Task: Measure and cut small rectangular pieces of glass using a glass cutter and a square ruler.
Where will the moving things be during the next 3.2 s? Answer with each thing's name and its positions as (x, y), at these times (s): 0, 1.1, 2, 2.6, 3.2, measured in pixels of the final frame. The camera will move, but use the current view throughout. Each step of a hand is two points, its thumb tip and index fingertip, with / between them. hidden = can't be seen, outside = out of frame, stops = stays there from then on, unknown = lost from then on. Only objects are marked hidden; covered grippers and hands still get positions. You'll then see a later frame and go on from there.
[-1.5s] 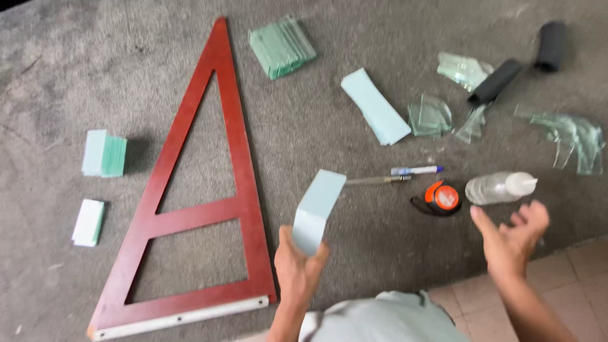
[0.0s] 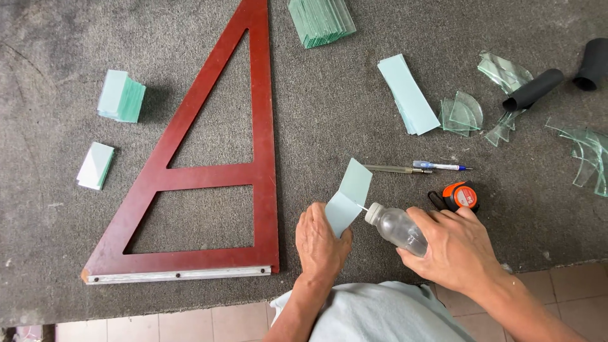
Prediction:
pale blue laminated glass piece: (348, 198) (351, 192) (305, 227) (271, 244) (171, 190)
clear squeeze bottle: (402, 231) (526, 181) stops
left hand: (343, 231)/(329, 213) (349, 224)/(334, 214) (293, 214)/(310, 218) (265, 229)/(290, 226) (154, 180)/(180, 185)
right hand: (407, 251)/(411, 218) (516, 209)/(562, 206) (320, 244)/(318, 227) (283, 295)/(275, 199) (258, 263)/(257, 189)

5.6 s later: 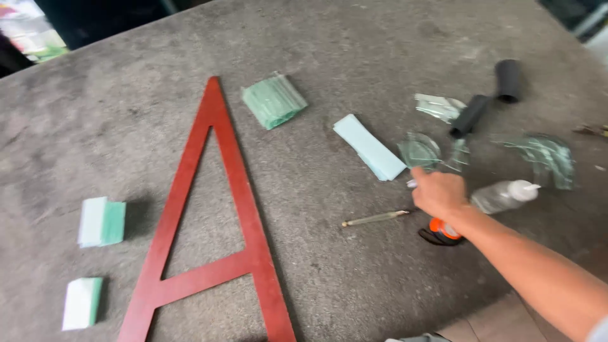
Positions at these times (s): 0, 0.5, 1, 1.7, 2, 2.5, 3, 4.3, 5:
pale blue glass strip: (370, 147) (368, 147) (348, 230) (362, 271) (358, 281) stops
red triangular square ruler: (204, 277) (182, 271) stops
blue and white marker pen: (413, 183) (405, 143) (386, 226) (438, 225) (446, 233) (431, 280) (411, 322) (415, 258) (394, 288)
orange tape measure: (444, 230) (444, 230) (444, 230) (438, 233) (435, 235) (399, 288) (369, 340) (305, 291) (303, 289)
right hand: (422, 189)/(422, 181) (387, 176)/(393, 157) (384, 248)/(378, 227) (445, 235)/(429, 218) (432, 245)/(433, 231) (398, 309)/(406, 280) (404, 340)/(400, 326) (397, 255)/(400, 252) (371, 283)/(372, 279)

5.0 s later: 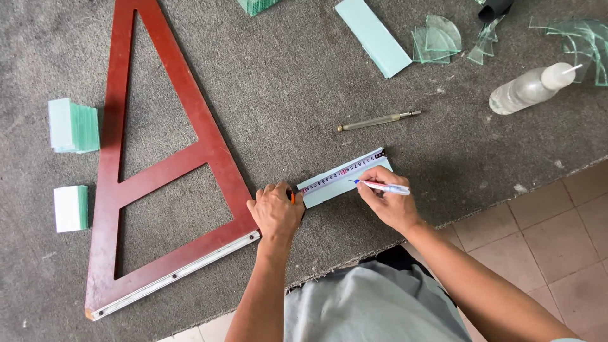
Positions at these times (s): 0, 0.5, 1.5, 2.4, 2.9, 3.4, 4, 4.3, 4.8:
blue and white marker pen: (382, 186) (376, 185) (389, 180) (379, 156) (364, 150) (367, 156) (436, 159) (450, 115) (453, 110)
orange tape measure: (290, 197) (290, 197) (290, 198) (291, 192) (292, 192) (292, 203) (364, 195) (397, 191) (456, 144)
left hand: (299, 196)/(290, 194) (300, 197)/(290, 195) (300, 198)/(290, 197) (299, 192)/(293, 193) (300, 193)/(293, 193) (300, 206)/(292, 203) (356, 186)/(339, 197) (386, 176)/(385, 184) (305, 235)/(279, 192)
right hand: (359, 187)/(361, 184) (357, 185)/(355, 181) (362, 178)/(361, 175) (355, 166)/(354, 163) (348, 162)/(347, 161) (348, 170)/(349, 171) (429, 171)/(439, 150) (436, 137)/(442, 115) (449, 162)/(449, 126)

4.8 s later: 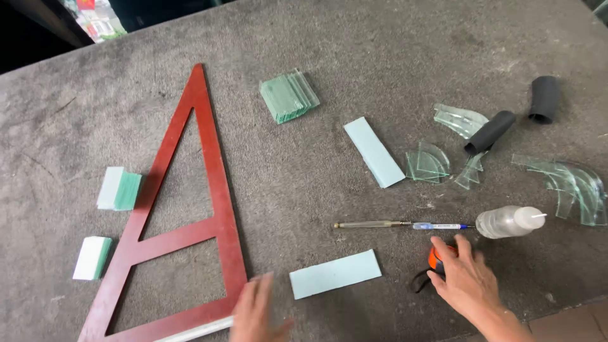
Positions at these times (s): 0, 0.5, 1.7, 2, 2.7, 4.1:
red triangular square ruler: (176, 240) (174, 242) (219, 251) (220, 248) (220, 246) (200, 250)
orange tape measure: (441, 258) (448, 275) stops
pen-style glass cutter: (371, 224) (356, 226) (324, 306) (329, 301) (329, 299) (327, 287)
left hand: (290, 324)/(272, 276) (199, 340)/(177, 310) outside/(238, 318) outside/(236, 316) (267, 341)/(241, 311) (290, 323)/(278, 291)
right hand: (434, 275)/(435, 239) (371, 224)/(361, 213) (312, 318)/(315, 327) (315, 313)/(316, 319) (314, 308)/(314, 317) (305, 283)/(307, 281)

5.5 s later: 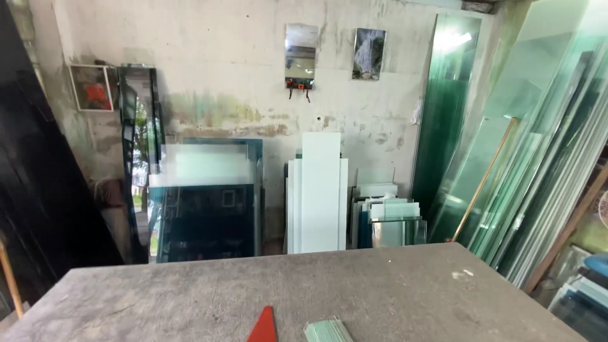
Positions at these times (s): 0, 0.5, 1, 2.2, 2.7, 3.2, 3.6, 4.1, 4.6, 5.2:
blue and white marker pen: (470, 323) (470, 323) (470, 323) (476, 330) outside outside outside outside outside outside

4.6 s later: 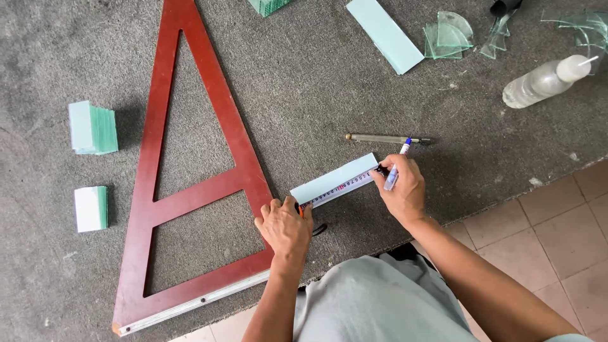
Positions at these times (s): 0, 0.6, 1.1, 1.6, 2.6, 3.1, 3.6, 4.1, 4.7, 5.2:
red triangular square ruler: (195, 198) (195, 198) (195, 198) (195, 198) (195, 198) (195, 198) (195, 198) (198, 200) (224, 182) (236, 159)
blue and white marker pen: (398, 164) (372, 211) (368, 210) (377, 206) (349, 150) (348, 151) (427, 203) (458, 112) (406, 93) (406, 93)
orange tape measure: (299, 210) (300, 209) (299, 207) (299, 208) (297, 193) (296, 191) (364, 209) (454, 118) (464, 117) (464, 117)
pen-style glass cutter: (388, 139) (388, 139) (388, 139) (388, 139) (388, 139) (388, 139) (388, 139) (388, 139) (372, 149) (378, 160)
left hand: (306, 209)/(293, 206) (306, 205)/(292, 206) (305, 206)/(292, 205) (306, 206)/(292, 205) (307, 191)/(296, 192) (307, 191)/(296, 193) (362, 179)/(361, 199) (292, 248)/(292, 212) (278, 275)/(256, 251) (289, 249)/(264, 223)
right hand: (375, 172)/(383, 164) (354, 205)/(355, 201) (352, 204)/(350, 200) (356, 199)/(355, 196) (335, 166)/(334, 165) (336, 165)/(333, 165) (401, 195)/(404, 177) (451, 126)/(461, 103) (384, 156)/(382, 151) (373, 170)/(380, 170)

